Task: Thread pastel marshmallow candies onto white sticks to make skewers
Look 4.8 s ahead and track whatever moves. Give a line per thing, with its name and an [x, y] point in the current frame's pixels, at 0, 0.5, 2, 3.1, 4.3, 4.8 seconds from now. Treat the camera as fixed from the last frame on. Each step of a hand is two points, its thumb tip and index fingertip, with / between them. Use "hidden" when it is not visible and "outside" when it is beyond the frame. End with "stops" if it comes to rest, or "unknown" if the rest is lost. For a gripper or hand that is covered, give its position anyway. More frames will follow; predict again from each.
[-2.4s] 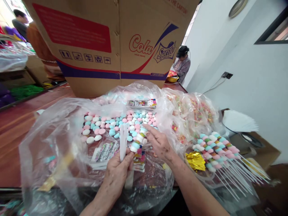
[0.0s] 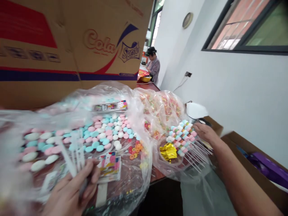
bunch of white sticks: hidden [51, 174] [76, 167] [69, 172] hidden [96, 164]
white stick threaded with candies: hidden hidden [97, 159] [93, 165] hidden [109, 156]
right hand: [195, 127]/[193, 131] [125, 180]/[122, 157] [119, 145]/[119, 147] [121, 142]/[120, 143] [119, 139]/[121, 138] [119, 139]/[123, 137]

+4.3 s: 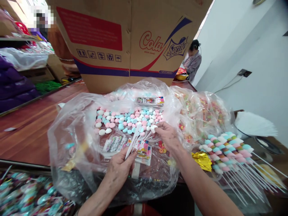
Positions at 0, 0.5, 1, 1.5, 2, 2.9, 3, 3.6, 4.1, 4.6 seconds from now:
bunch of white sticks: hidden [135, 142] [136, 143] [136, 142] [138, 142] [136, 143] [136, 143] [134, 136] [129, 139] [131, 141]
white stick threaded with candies: hidden [145, 139] [146, 139] [145, 139] [147, 138] [145, 142] [146, 142] [143, 139] [139, 141] [140, 143]
white marshmallow: [153, 128] [154, 129] [155, 129] [152, 129] [156, 128] [155, 131] [155, 131] [143, 138] [139, 140] [140, 142]
right hand: [154, 129]/[155, 128] [156, 128]/[158, 127] [157, 128]/[159, 126] [154, 132]/[153, 128] [160, 126]/[160, 125] [158, 134]/[154, 128] [158, 134]/[153, 128] [165, 135]/[160, 128] [169, 141]/[165, 142] [160, 154]/[161, 158]

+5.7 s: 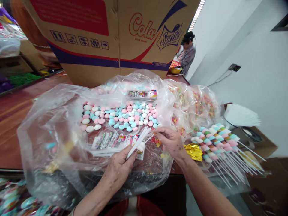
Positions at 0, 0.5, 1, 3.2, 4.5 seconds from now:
bunch of white sticks: [138, 143] [136, 144] [136, 142] [122, 138] [130, 138]
white stick threaded with candies: [142, 145] [142, 146] [142, 145] [131, 138] [137, 137]
white marshmallow: [141, 146] [141, 147] [142, 145] [130, 138] [135, 138]
orange gummy ring: [155, 133] [153, 133] [147, 141] [134, 132] [139, 134]
left hand: [136, 153]/[139, 150] [136, 154]/[139, 152] [139, 151]/[139, 156] [128, 145]/[130, 150] [132, 145]/[133, 149]
right hand: [157, 135]/[154, 133] [156, 135]/[153, 133] [148, 142]/[147, 139] [147, 127]/[146, 125] [146, 127]/[143, 122]

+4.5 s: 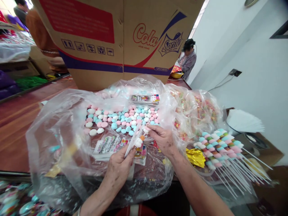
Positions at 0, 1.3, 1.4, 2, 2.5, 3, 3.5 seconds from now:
bunch of white sticks: [133, 142] [124, 140] [123, 140] [123, 140] [128, 142] [133, 144] [138, 146]
white stick threaded with candies: [140, 141] [135, 141] [134, 141] [135, 141] [138, 143] [141, 144] [145, 146]
white marshmallow: [138, 143] [134, 143] [134, 143] [134, 143] [137, 145] [139, 147] [142, 149]
orange gummy ring: [142, 138] [136, 138] [136, 138] [136, 139] [139, 141] [142, 143] [145, 145]
pink marshmallow: [146, 129] [139, 132] [138, 133] [138, 133] [142, 136] [145, 138] [148, 141]
right hand: [149, 132]/[146, 127] [156, 133]/[152, 132] [160, 135]/[155, 135] [157, 146]/[152, 148] [164, 144]/[161, 146] [154, 150]/[153, 152] [156, 132]/[157, 131]

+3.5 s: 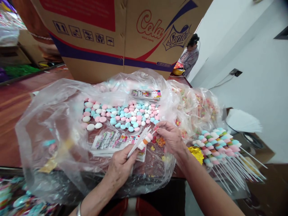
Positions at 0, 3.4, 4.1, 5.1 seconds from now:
bunch of white sticks: [137, 143] [117, 139] [123, 138] [133, 138]
white stick threaded with candies: [144, 142] [132, 135] [135, 135] [141, 138]
white marshmallow: [142, 145] [130, 139] [133, 139] [137, 142]
orange gummy ring: [145, 142] [132, 135] [135, 135] [141, 139]
pink marshmallow: [148, 137] [134, 129] [138, 129] [143, 134]
red gummy ring: [156, 128] [137, 125] [140, 125] [146, 129]
left hand: [137, 151]/[140, 154] [128, 147]/[128, 151] [130, 147]/[128, 157] [134, 149]/[132, 159]
right hand: [157, 129]/[157, 127] [147, 126]/[143, 127] [148, 124]/[146, 122] [152, 124]/[148, 120]

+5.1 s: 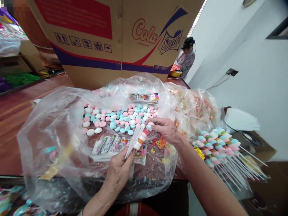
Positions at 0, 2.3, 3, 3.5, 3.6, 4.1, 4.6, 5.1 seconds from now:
bunch of white sticks: [133, 141] hidden [125, 141] [128, 142] stops
white stick threaded with candies: [140, 141] [206, 117] hidden hidden hidden hidden hidden hidden
right hand: [151, 127]/[147, 123] [203, 121]/[202, 106] unknown

